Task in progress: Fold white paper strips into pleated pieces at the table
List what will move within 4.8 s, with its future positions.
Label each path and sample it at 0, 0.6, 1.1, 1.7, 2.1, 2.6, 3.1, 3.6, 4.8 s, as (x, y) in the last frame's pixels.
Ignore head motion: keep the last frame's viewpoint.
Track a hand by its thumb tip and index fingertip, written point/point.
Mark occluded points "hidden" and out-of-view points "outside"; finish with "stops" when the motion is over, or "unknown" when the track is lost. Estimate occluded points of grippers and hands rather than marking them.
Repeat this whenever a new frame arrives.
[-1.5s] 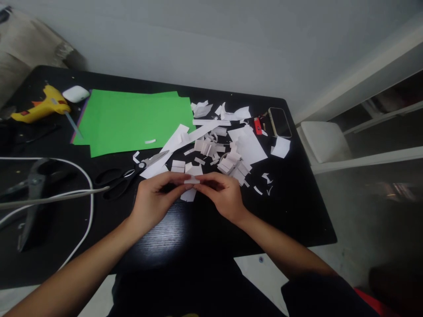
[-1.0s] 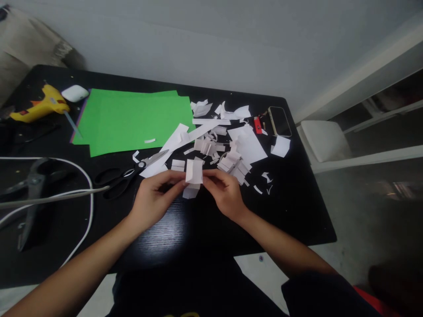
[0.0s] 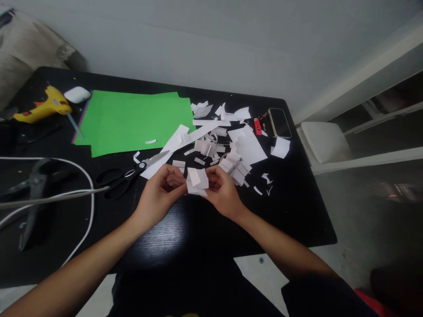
creased white paper strip: (197, 181) (196, 182) (196, 181) (198, 176) (200, 179) (194, 190) (199, 191) (193, 188) (191, 198)
left hand: (193, 187)/(182, 179) (190, 189)/(183, 176) (193, 190)/(184, 177) (189, 187)/(180, 174) (191, 190)/(191, 179) (187, 185)/(194, 189) (189, 186)/(190, 182) (191, 186)/(191, 177) (188, 187)/(191, 186)
right hand: (191, 192)/(204, 177) (193, 193)/(205, 177) (190, 191)/(191, 191) (193, 185)/(192, 187) (206, 180)/(202, 167) (202, 175)/(202, 167) (204, 180)/(207, 167) (203, 179)/(201, 174) (201, 182)/(202, 182)

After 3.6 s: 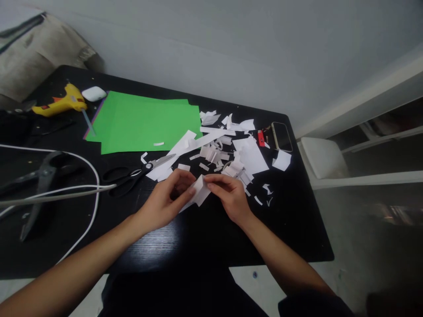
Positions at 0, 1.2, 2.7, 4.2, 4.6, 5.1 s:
creased white paper strip: (198, 192) (195, 202) (200, 184) (201, 182) (201, 183) (203, 185)
left hand: (195, 190)/(196, 182) (193, 191)/(195, 190) (197, 192)/(194, 185) (196, 187)/(196, 178) stops

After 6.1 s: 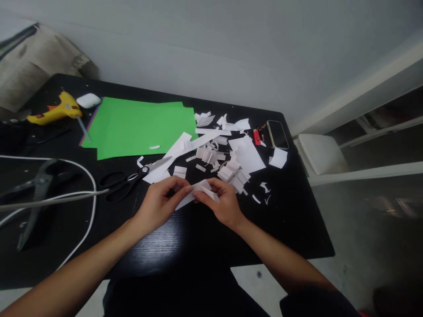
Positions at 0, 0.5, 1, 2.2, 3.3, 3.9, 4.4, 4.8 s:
creased white paper strip: (196, 191) (195, 187) (181, 193) (196, 198) (189, 204) (188, 201) (182, 202) (191, 205)
left hand: (191, 188)/(189, 190) (188, 184)/(185, 178) (185, 181)/(174, 163) (191, 191)/(190, 190) (194, 193)/(193, 192) (192, 191)/(190, 193) (188, 185)/(186, 189) (188, 184)/(186, 191)
right hand: (193, 193)/(198, 191) (199, 192)/(205, 176) (201, 212)/(188, 198) (194, 193)/(198, 190) (196, 190)/(196, 190) (197, 190)/(197, 193) (195, 192)/(196, 194) (200, 191)/(197, 184)

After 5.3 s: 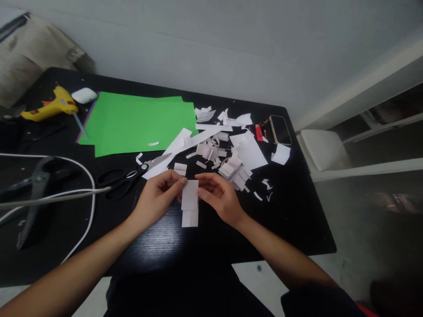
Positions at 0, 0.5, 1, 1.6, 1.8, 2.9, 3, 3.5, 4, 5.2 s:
creased white paper strip: (190, 202) (190, 204) (189, 206) (188, 213) (191, 206) (190, 203) (194, 193) (197, 195) (193, 188) (195, 184)
left hand: (188, 180)/(185, 189) (189, 181)/(188, 186) (191, 183)/(190, 188) (194, 188)/(191, 193) (187, 178)/(192, 183) (180, 181)/(182, 176) (182, 177)/(182, 170) (199, 201)/(196, 179) (191, 187)/(184, 178) (189, 184)/(185, 179)
right hand: (195, 192)/(196, 179) (193, 192)/(195, 185) (192, 193)/(195, 181) (189, 199)/(198, 185) (192, 192)/(198, 182) (193, 201)/(191, 191) (197, 191)/(199, 180) (201, 182)/(212, 174) (204, 179)/(214, 178) (202, 179)/(210, 178)

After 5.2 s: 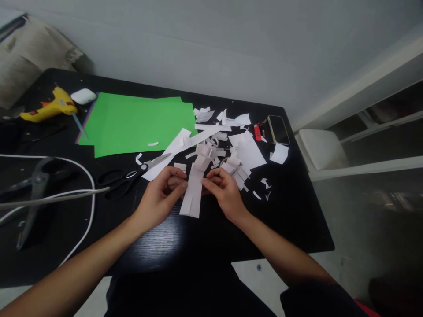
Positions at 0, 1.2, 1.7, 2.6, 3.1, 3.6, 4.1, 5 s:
creased white paper strip: (195, 183) (194, 185) (193, 188) (194, 196) (194, 195) (197, 191) (198, 182) (199, 181)
left hand: (189, 184)/(185, 179) (192, 187)/(192, 181) (193, 188)/(190, 180) (192, 189)/(189, 185) (193, 191)/(190, 183) (192, 190)/(192, 186) (195, 197)/(194, 179) (188, 186)/(193, 180)
right hand: (202, 179)/(209, 177) (197, 187)/(198, 181) (196, 187)/(200, 179) (204, 182)/(202, 180) (203, 180)/(203, 174) (206, 178)/(207, 168) (201, 181)/(208, 163) (202, 180)/(205, 173)

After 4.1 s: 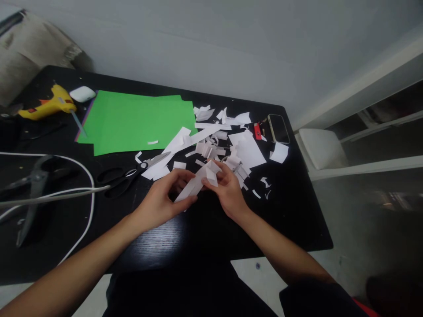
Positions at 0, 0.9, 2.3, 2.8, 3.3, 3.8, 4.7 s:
creased white paper strip: (198, 180) (199, 179) (199, 184) (199, 187) (199, 186) (197, 187) (187, 189)
left hand: (195, 196)/(194, 178) (188, 185)/(193, 178) (188, 187)/(195, 183) (189, 190)/(198, 186) (189, 186)/(193, 184) (189, 184)/(191, 182) (188, 183)/(184, 168)
right hand: (201, 180)/(208, 162) (201, 179)/(205, 171) (201, 182)/(201, 176) (199, 184)/(202, 180) (200, 186)/(200, 178) (200, 187)/(197, 182) (192, 190)/(195, 185)

